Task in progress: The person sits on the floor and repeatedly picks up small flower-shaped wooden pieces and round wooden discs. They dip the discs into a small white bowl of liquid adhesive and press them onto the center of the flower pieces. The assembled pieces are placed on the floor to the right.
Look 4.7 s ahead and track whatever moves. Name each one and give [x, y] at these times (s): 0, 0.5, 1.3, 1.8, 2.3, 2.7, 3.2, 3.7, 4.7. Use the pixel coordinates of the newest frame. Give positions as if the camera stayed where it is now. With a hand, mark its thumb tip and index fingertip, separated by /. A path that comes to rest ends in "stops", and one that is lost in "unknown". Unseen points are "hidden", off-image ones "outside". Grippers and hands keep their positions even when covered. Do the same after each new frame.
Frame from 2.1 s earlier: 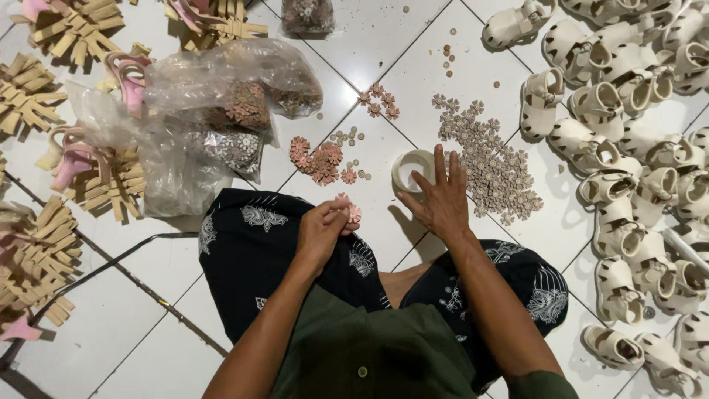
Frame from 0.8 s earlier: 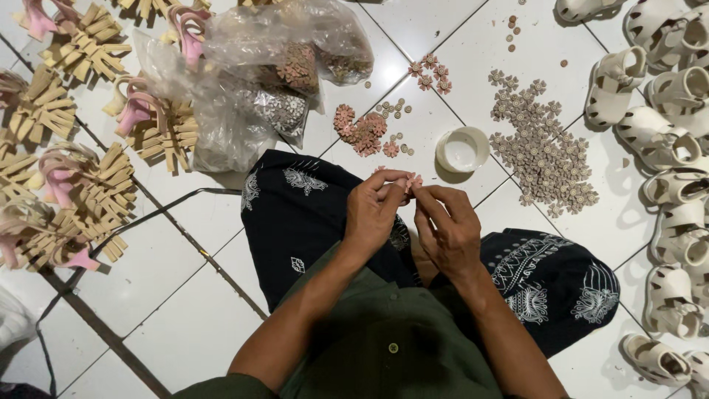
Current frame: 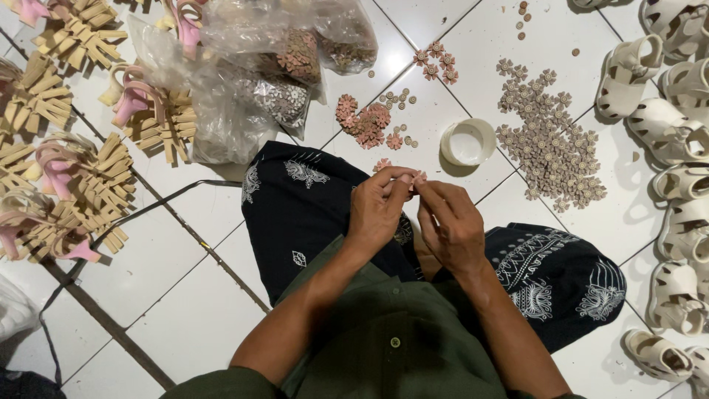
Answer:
pink flower piece: [418, 180] [415, 180] [399, 185] [385, 183] [409, 181] [417, 184] [426, 190] [427, 198] [427, 206]
small round wooden disc: [414, 143] [414, 143] [414, 143] [411, 142] [429, 181] [423, 189] [425, 191] [427, 198] [428, 205]
left hand: [409, 178]/[415, 175] [404, 176]/[412, 175] [390, 179]/[398, 176] [374, 179]/[383, 180] [398, 175]/[408, 175] [409, 182]/[417, 181] [411, 185]/[425, 184] [418, 191]/[430, 190] [404, 185]/[430, 197]
right hand: [425, 202]/[422, 180] [439, 203]/[437, 187] [427, 180]/[435, 163] [406, 141]/[410, 128] [436, 184]/[453, 160] [432, 194]/[455, 169] [453, 185]/[466, 165] [439, 194]/[456, 169] [441, 201]/[460, 173]

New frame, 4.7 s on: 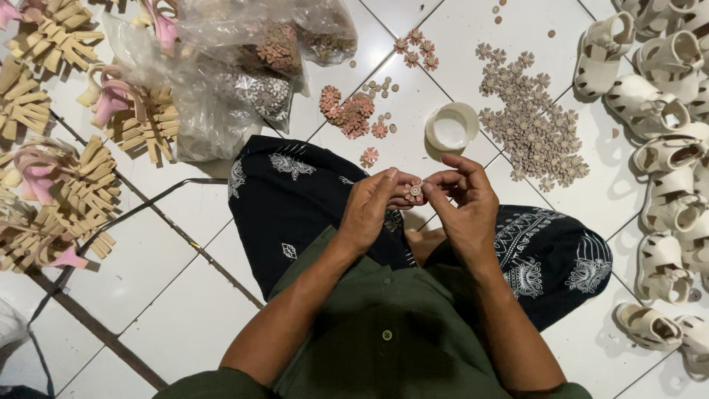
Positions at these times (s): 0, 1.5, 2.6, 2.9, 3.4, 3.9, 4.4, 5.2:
pink flower piece: [414, 192] [416, 194] [417, 196] [417, 194] [464, 97] [444, 51] stops
pink flower piece: [369, 156] [369, 156] [369, 156] [369, 156] [369, 156] [369, 156] [369, 156] [386, 159]
small round wooden disc: [415, 191] [418, 193] hidden hidden hidden [444, 51] stops
left hand: [390, 172]/[417, 183] [413, 195]/[418, 196] [419, 200]/[419, 201] [420, 203]/[422, 200] [402, 194]/[400, 196] [387, 193]/[386, 213] [389, 191]/[389, 205] [385, 171]/[378, 158]
right hand: [427, 186]/[445, 157] [429, 191]/[443, 165] [428, 192]/[438, 167] [429, 191]/[437, 166] [472, 91]/[488, 72] [459, 51]/[468, 33] [432, 131]/[436, 113] [387, 168]/[401, 131]

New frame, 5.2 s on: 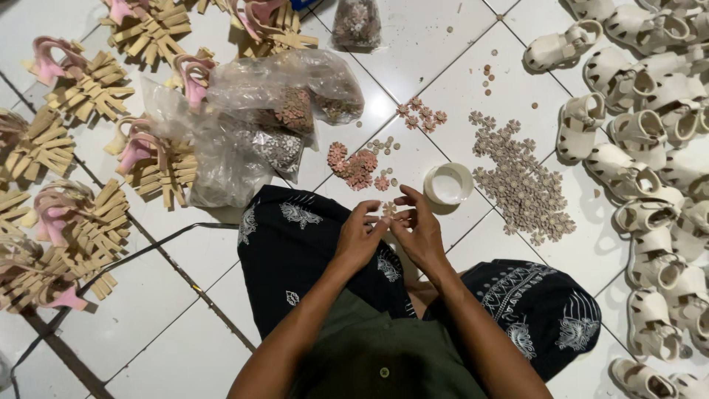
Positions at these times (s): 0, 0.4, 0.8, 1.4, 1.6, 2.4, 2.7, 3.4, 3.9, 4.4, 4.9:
pink flower piece: [388, 211] [392, 220] [387, 227] [381, 226] [382, 222] [397, 224] [400, 223] [400, 224] [397, 224] [380, 225] [364, 224]
small round wooden disc: [393, 182] [393, 182] [393, 182] [393, 182] [393, 182] [393, 182] [393, 182] [393, 182] [393, 182] [393, 182] [404, 200]
left hand: [386, 220]/[379, 207] [390, 216]/[390, 215] [383, 221]/[387, 220] [373, 220]/[379, 220] [372, 219]/[379, 218] [388, 217]/[394, 216] [391, 219]/[398, 217] [393, 222]/[399, 221] [388, 218]/[395, 221] [370, 222]/[378, 222] [355, 223]/[364, 225]
right hand: [388, 219]/[401, 185] [397, 220]/[410, 190] [428, 205]/[442, 183] [425, 198]/[439, 189] [434, 203]/[446, 200] [407, 239]/[407, 220] [404, 242]/[401, 224] [405, 245]/[401, 225] [425, 242]/[428, 228] [396, 196]/[404, 176] [393, 188]/[398, 178]

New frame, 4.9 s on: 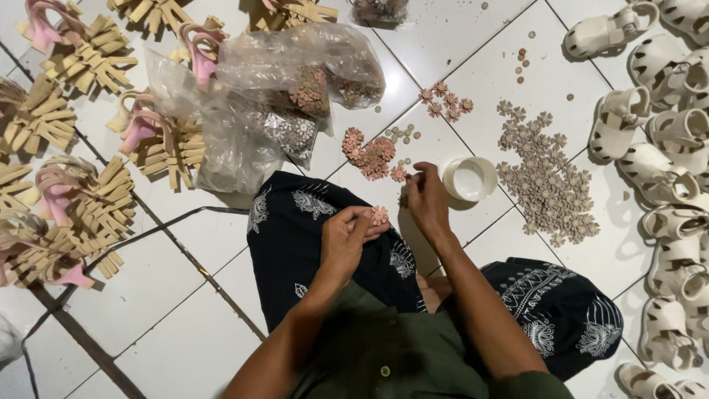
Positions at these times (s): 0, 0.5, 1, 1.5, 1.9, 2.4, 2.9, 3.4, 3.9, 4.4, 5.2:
pink flower piece: [379, 215] [404, 217] [414, 222] [416, 228] [418, 233] [424, 237] [420, 241] [425, 244] [419, 243] [426, 242] [427, 244]
small round wooden disc: [423, 192] [437, 217] [422, 226] [416, 225] [418, 231] [423, 235] [420, 238] hidden hidden hidden hidden
left hand: [369, 212]/[377, 214] [390, 210]/[399, 212] [401, 214]/[410, 214] [406, 217]/[416, 220] [408, 220]/[419, 223] [413, 226]/[420, 226] [397, 215]/[418, 227] [417, 233]/[419, 237] [400, 217]/[417, 231] [419, 241]/[423, 241] [414, 239]/[414, 233]
right hand: [410, 176]/[415, 165] [443, 213]/[454, 200] [425, 227]/[445, 210] [426, 226]/[445, 206] [430, 223]/[443, 200] [432, 227]/[444, 207] [430, 231]/[444, 207] [431, 235]/[444, 212] [424, 235]/[441, 210] [433, 233]/[446, 210] [427, 237]/[436, 216]

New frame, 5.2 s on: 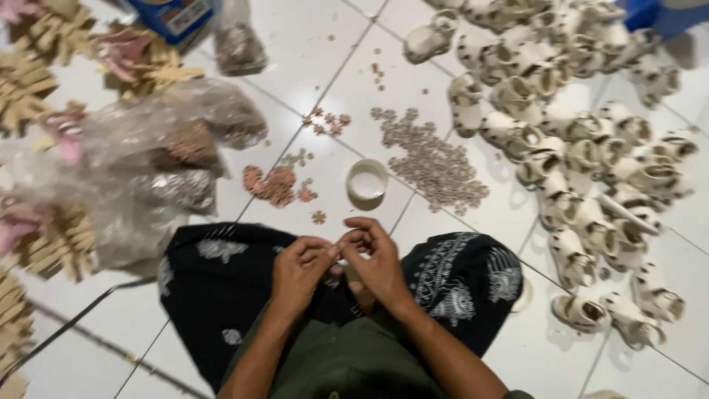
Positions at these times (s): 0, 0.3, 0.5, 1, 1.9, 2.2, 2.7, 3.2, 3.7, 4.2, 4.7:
pink flower piece: [337, 250] [336, 253] [338, 253] [334, 249] [355, 142] [343, 138] stops
pink flower piece: [306, 194] [306, 194] [306, 194] [306, 194] [306, 194] [306, 194] [306, 194] [300, 197] [294, 201] [308, 222] [313, 222]
small round wooden disc: hidden hidden hidden [334, 249] [355, 142] [343, 138] stops
left hand: [332, 251]/[332, 246] [335, 251]/[336, 250] [338, 251]/[339, 246] [341, 256]/[341, 247] [322, 254]/[324, 251] [316, 253]/[321, 258] [317, 249]/[320, 254] [302, 243]/[304, 242] [299, 234]/[296, 225] [309, 219]/[309, 220] [317, 223]/[311, 210]
right hand: [343, 246]/[345, 224] [344, 245]/[347, 224] [345, 243]/[350, 221] [351, 240]/[355, 220] [364, 138]/[371, 122] [367, 136]/[372, 120] [307, 178]/[309, 159] [307, 202]/[306, 179] [297, 199]/[298, 176] [318, 216]/[321, 193] [331, 221]/[331, 200]

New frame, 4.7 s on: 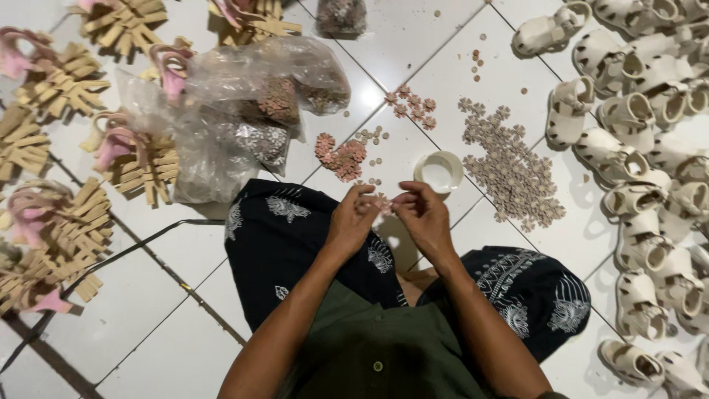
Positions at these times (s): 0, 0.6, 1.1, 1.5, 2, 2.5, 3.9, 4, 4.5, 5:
pink flower piece: [379, 203] [372, 215] [377, 214] [390, 217] [390, 211] [392, 211] [388, 221] [379, 217] [352, 212] [357, 209]
left hand: [378, 204]/[375, 190] [366, 214]/[370, 212] [369, 213]/[374, 211] [384, 218]/[389, 213] [386, 213]/[391, 207] [387, 214]/[392, 209] [380, 222]/[387, 217] [374, 218]/[381, 212] [348, 215]/[354, 212] [352, 212]/[359, 209]
right hand: [394, 206]/[399, 184] [412, 192]/[429, 172] [425, 196]/[439, 198] [397, 214]/[403, 195] [400, 230]/[394, 211] [398, 232]/[392, 211] [400, 240]/[394, 222] [408, 230]/[408, 212] [367, 186]/[362, 173] [388, 193]/[392, 177]

